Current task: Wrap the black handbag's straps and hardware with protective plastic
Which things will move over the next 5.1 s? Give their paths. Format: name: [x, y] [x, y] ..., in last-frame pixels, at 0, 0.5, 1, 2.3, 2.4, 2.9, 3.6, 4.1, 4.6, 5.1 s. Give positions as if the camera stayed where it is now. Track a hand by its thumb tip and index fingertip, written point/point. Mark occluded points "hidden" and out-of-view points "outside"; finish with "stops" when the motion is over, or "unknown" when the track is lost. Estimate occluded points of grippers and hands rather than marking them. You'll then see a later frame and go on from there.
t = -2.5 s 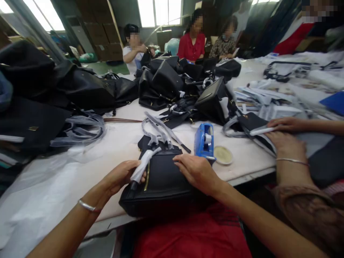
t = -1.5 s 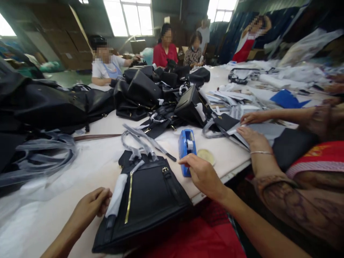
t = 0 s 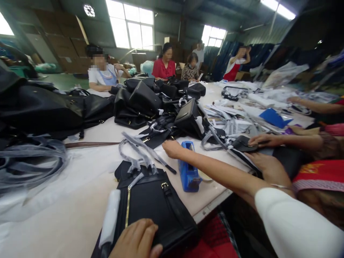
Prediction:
black handbag with plastic-wrapped straps: [149, 208] [148, 205] [148, 205] [142, 222] [141, 222] [147, 225] [148, 225] [138, 223] [134, 221] [135, 224]
white protective wrap sheet: hidden hidden [159, 143] [176, 185] [182, 187] [189, 193] [191, 189] [189, 189] [191, 186] [190, 182]
right hand: [169, 149]/[166, 148] [166, 147]/[166, 148] [173, 142]/[169, 142] [185, 179]/[184, 177] [188, 177]/[187, 174] [193, 176]/[190, 173] [190, 171]/[189, 163] [205, 168]/[191, 163] [195, 171]/[192, 180] [203, 175]/[193, 177]

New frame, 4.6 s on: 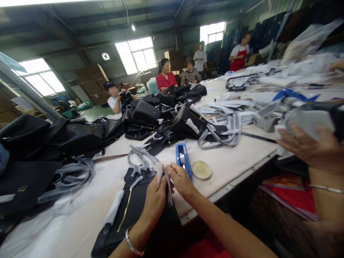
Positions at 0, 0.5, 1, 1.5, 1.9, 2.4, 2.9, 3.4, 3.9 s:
black handbag with plastic-wrapped straps: [135, 214] [137, 215] [139, 213] [138, 215] [136, 216] [136, 214] [130, 219] [126, 220] [130, 218]
white protective wrap sheet: [164, 179] [161, 175] [168, 174] [172, 177] [172, 181] [164, 192] [162, 191] [160, 192] [163, 191]
piece of clear tape: hidden hidden hidden hidden hidden hidden hidden [183, 172] [184, 182]
left hand: [168, 176]/[171, 178] [169, 175]/[169, 177] [172, 176]/[170, 173] [173, 186]/[173, 175] [170, 186]/[175, 179] [169, 181]/[169, 185] [167, 182]/[168, 188] [166, 183]/[165, 188] [169, 182]/[168, 188]
right hand: [166, 167]/[167, 175] [168, 169]/[165, 172] [170, 167]/[169, 173] [172, 170]/[175, 174] [175, 168]/[175, 174] [171, 177]/[172, 179] [184, 170]/[188, 177] [182, 177]/[184, 182] [185, 183]/[186, 187]

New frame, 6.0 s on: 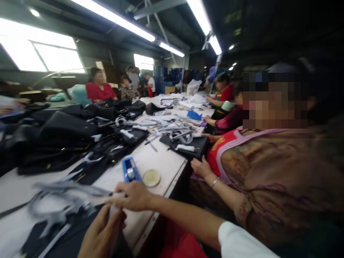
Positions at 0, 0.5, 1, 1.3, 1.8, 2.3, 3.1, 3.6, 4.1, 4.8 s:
black handbag with plastic-wrapped straps: [70, 237] outside outside outside outside outside outside [74, 229] outside outside
white protective wrap sheet: [116, 211] [110, 217] [104, 219] [104, 216] [105, 216] [109, 217] [117, 211] [110, 222] [103, 230] [117, 230]
piece of clear tape: hidden hidden hidden hidden [135, 188] [140, 200] hidden hidden hidden hidden
left hand: [124, 205]/[125, 204] [106, 218]/[118, 214] [114, 215]/[117, 213] [112, 214]/[115, 216] [113, 214]/[115, 218] [116, 212]/[118, 218] [123, 208]/[123, 218] unknown
right hand: [107, 203]/[116, 197] [115, 215]/[111, 213] [112, 237]/[109, 211] [140, 179]/[143, 182] [136, 188]/[138, 192] [140, 198]/[141, 201] [123, 212]/[115, 197] [128, 196]/[125, 187] unknown

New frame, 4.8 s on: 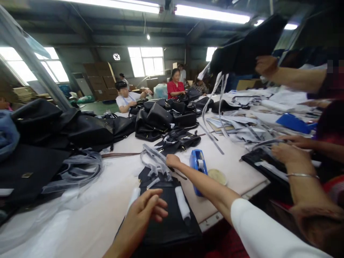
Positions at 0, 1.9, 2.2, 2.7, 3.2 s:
black handbag with plastic-wrapped straps: [160, 211] [220, 127] [219, 137] stops
black handbag with bare straps: [159, 116] [159, 116] [159, 116] [155, 113] [148, 113]
left hand: [158, 194]/[159, 194] [170, 159]/[167, 149] [150, 178]/[147, 170] unknown
right hand: [164, 161]/[167, 161] [241, 118]/[242, 115] [217, 128]/[218, 127] [155, 117]/[158, 114] [154, 111]/[154, 110]

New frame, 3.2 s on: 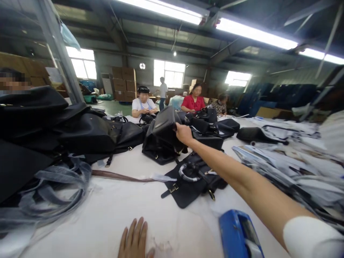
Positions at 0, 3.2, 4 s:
black handbag with bare straps: [167, 129] outside outside
right hand: [176, 130]/[175, 127] outside [139, 248]/[148, 256]

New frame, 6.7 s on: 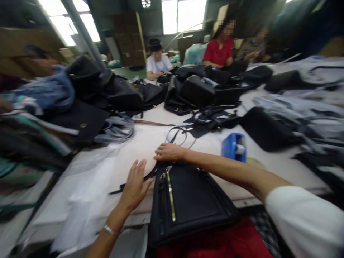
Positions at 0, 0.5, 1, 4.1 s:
black handbag with bare straps: [188, 201] [187, 189] hidden [190, 191]
right hand: [156, 161]/[153, 161] [185, 164]/[177, 158] [259, 165]/[253, 163] unknown

